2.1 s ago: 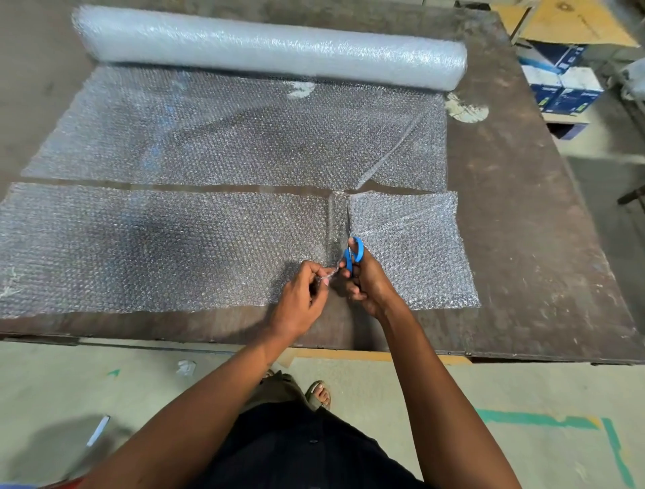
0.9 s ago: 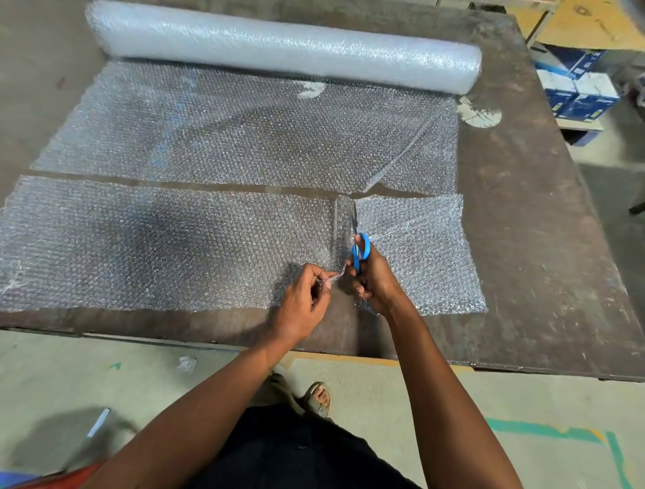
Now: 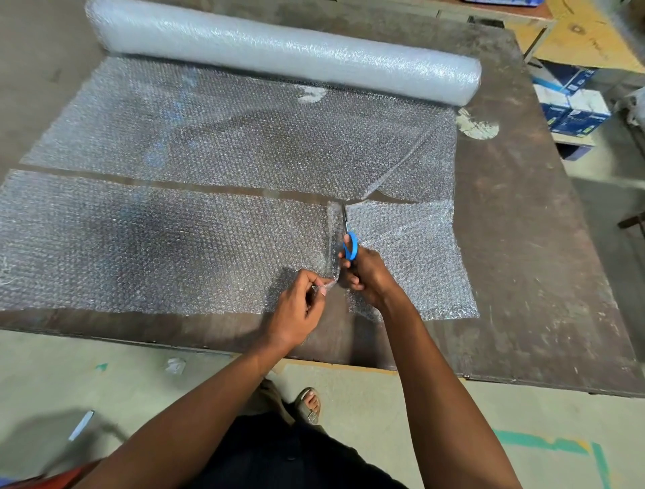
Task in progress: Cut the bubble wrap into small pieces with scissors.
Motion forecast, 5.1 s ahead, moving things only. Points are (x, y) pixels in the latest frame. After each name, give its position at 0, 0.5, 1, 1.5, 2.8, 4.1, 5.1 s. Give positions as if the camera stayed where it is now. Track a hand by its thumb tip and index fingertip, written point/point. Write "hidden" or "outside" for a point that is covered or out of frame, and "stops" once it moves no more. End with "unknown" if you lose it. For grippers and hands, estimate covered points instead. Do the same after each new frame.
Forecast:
blue-handled scissors: (349, 236) (372, 235) (406, 263) (411, 264) (322, 234) (339, 198) (275, 236)
long bubble wrap strip: (166, 247) (165, 247) (173, 252) (183, 249) (155, 249) stops
stack of small bubble wrap squares: (407, 259) (407, 259) (427, 281) (438, 285) (346, 260) (324, 224) (302, 260)
left hand: (320, 290)/(318, 286) (328, 298)/(328, 285) (347, 315)/(352, 304) (370, 275)/(355, 252) (309, 257)/(307, 208) (308, 222)/(299, 166) (251, 252)/(249, 218)
right hand: (346, 238)/(340, 258) (370, 245)/(370, 261) (401, 276)/(397, 285) (409, 278)/(407, 287) (316, 257)/(317, 250) (324, 220)/(324, 206) (273, 255)/(270, 255)

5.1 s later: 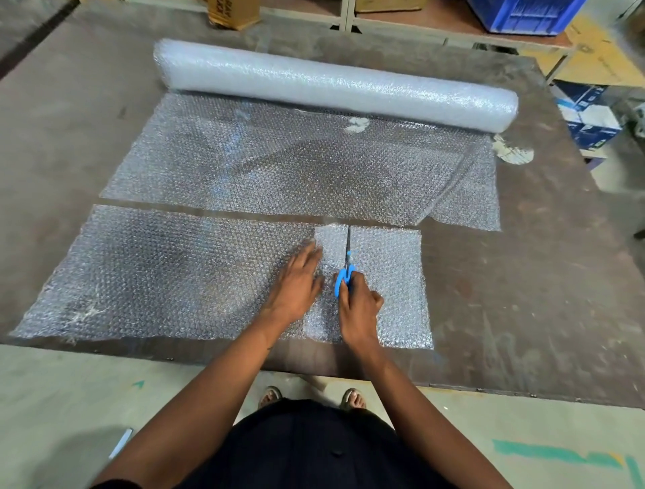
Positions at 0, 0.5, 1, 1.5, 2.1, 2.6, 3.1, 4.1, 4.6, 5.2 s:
blue-handled scissors: (348, 264) (343, 270) (319, 325) (296, 393) (289, 385) (290, 390) (291, 372) (286, 366) (289, 363) (290, 346)
stack of small bubble wrap squares: (369, 285) (367, 284) (360, 296) stops
left hand: (322, 279)/(319, 247) (307, 284)/(312, 258) (291, 343)/(298, 318) (290, 345)/(291, 335) (287, 337)/(287, 331) (288, 334)/(289, 331) (287, 331)/(287, 330) (279, 323)/(278, 322) (282, 326)/(282, 324) (283, 338)/(286, 325)
right hand: (347, 282)/(343, 282) (339, 288)/(340, 287) (313, 328)/(303, 345) (293, 397)/(282, 430) (289, 389)/(273, 419) (289, 394)/(274, 424) (289, 373)/(274, 402) (287, 368)/(271, 396) (290, 364)/(273, 395) (291, 347)/(278, 372)

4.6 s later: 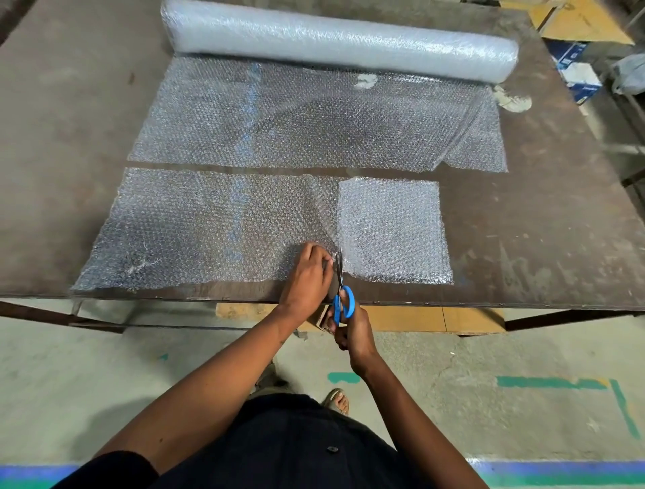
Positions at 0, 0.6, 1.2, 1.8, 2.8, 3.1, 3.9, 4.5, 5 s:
blue-handled scissors: (341, 288) (339, 275) (341, 272) (340, 273) (345, 259) (348, 256) (342, 244) (345, 242) (345, 232)
left hand: (328, 261)/(327, 259) (327, 273)/(329, 262) (325, 259)/(322, 257) (314, 253)/(309, 250) (305, 250)/(300, 250) (306, 251)/(302, 251) (315, 254)/(311, 252) (301, 249)/(298, 248) (298, 248)/(295, 249)
right hand: (342, 289)/(329, 317) (340, 275)/(330, 298) (343, 272)/(330, 295) (343, 275)/(331, 297) (351, 259)/(338, 286) (352, 254)/(339, 282) (341, 241)/(330, 265) (352, 240)/(333, 267) (351, 231)/(333, 257)

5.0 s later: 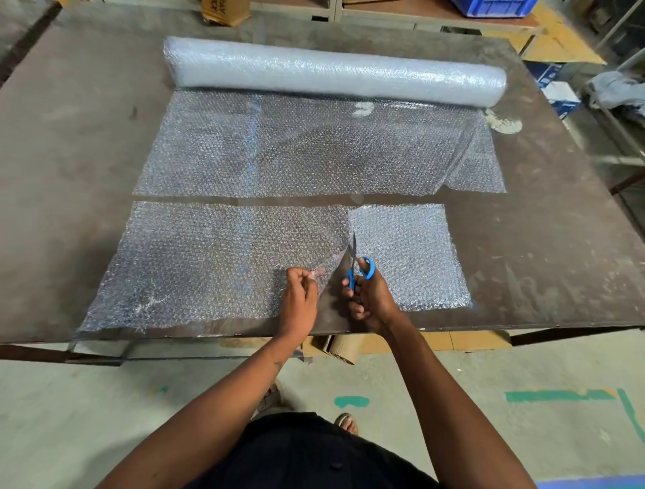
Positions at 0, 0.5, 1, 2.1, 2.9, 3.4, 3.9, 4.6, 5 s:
blue-handled scissors: (356, 261) (352, 262) (354, 260) (351, 250) (350, 239) (351, 231) (352, 229) (359, 229) (381, 236)
long bubble wrap strip: (280, 261) (279, 260) (280, 260) (279, 259) (278, 258) (277, 257) (278, 259) (227, 261) (231, 261)
left hand: (310, 279)/(307, 280) (310, 281)/(308, 281) (303, 279)/(303, 279) (303, 282)/(303, 281) (303, 282)/(303, 283) (306, 282)/(305, 284) (306, 280)/(305, 282) (308, 282)/(306, 283) (348, 288)/(337, 279)
right hand: (362, 260)/(345, 286) (352, 267)/(343, 284) (362, 258)/(346, 286) (353, 249)/(341, 272) (347, 243)/(341, 261) (352, 231)/(344, 254) (354, 229)/(344, 252) (358, 234)/(353, 254) (387, 254)/(387, 246)

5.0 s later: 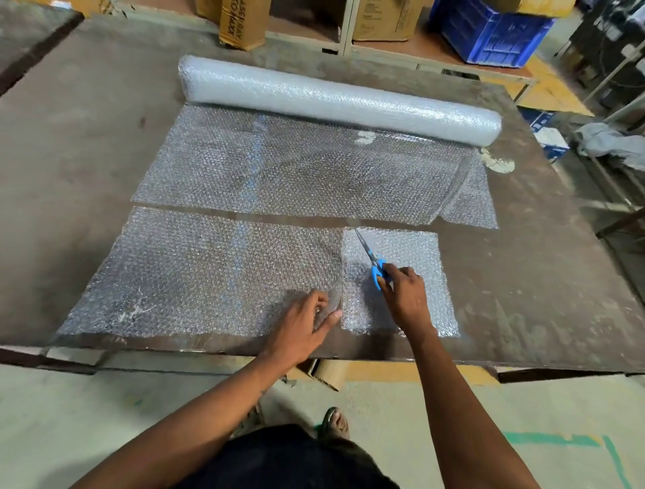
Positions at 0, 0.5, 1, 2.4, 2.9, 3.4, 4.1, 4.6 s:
blue-handled scissors: (375, 262) (400, 280) (436, 286) (320, 268) (306, 278) (306, 279) (333, 271) (349, 269)
long bubble wrap strip: (222, 276) (227, 275) (247, 280) (234, 281) (234, 281) (233, 280) (265, 281) (296, 281)
stack of small bubble wrap squares: (397, 281) (413, 289) (437, 296) (326, 289) (314, 290) (314, 291) (342, 281) (371, 278)
left hand: (339, 312)/(327, 303) (348, 305)/(342, 283) (391, 314)/(371, 293) (305, 282)/(309, 287) (273, 291)/(264, 252) (272, 289)/(269, 259) (309, 281)/(293, 255) (332, 296)/(320, 256)
right hand: (379, 280)/(380, 273) (410, 297)/(409, 290) (440, 304)/(436, 299) (323, 289)/(324, 277) (309, 296)/(310, 288) (307, 294)/(312, 285) (340, 285)/(345, 275) (345, 287)/(346, 277)

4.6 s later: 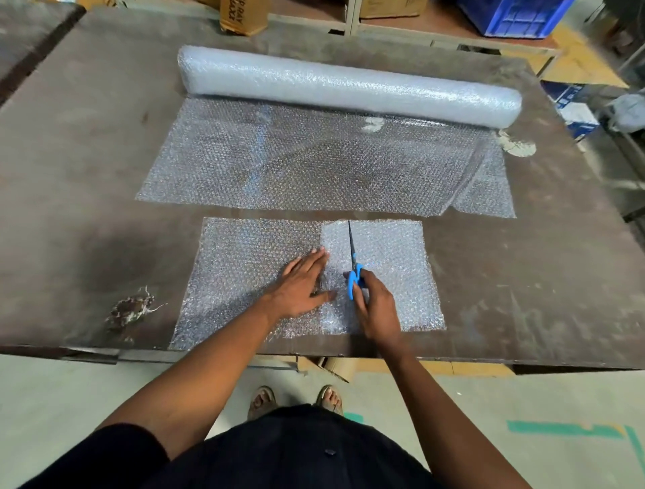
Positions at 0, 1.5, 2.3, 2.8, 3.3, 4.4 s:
blue-handled scissors: (355, 266) (323, 361) (317, 365) (314, 358) (315, 355) (315, 339)
left hand: (337, 294)/(326, 252) (302, 329)/(306, 319) (305, 319)/(304, 316) (304, 321)/(302, 319) (302, 319)/(299, 318) (298, 317)/(295, 314)
right hand: (351, 285)/(352, 274) (326, 366)/(313, 395) (320, 370)/(303, 393) (312, 362)/(302, 383) (316, 355)/(302, 379) (314, 337)/(305, 363)

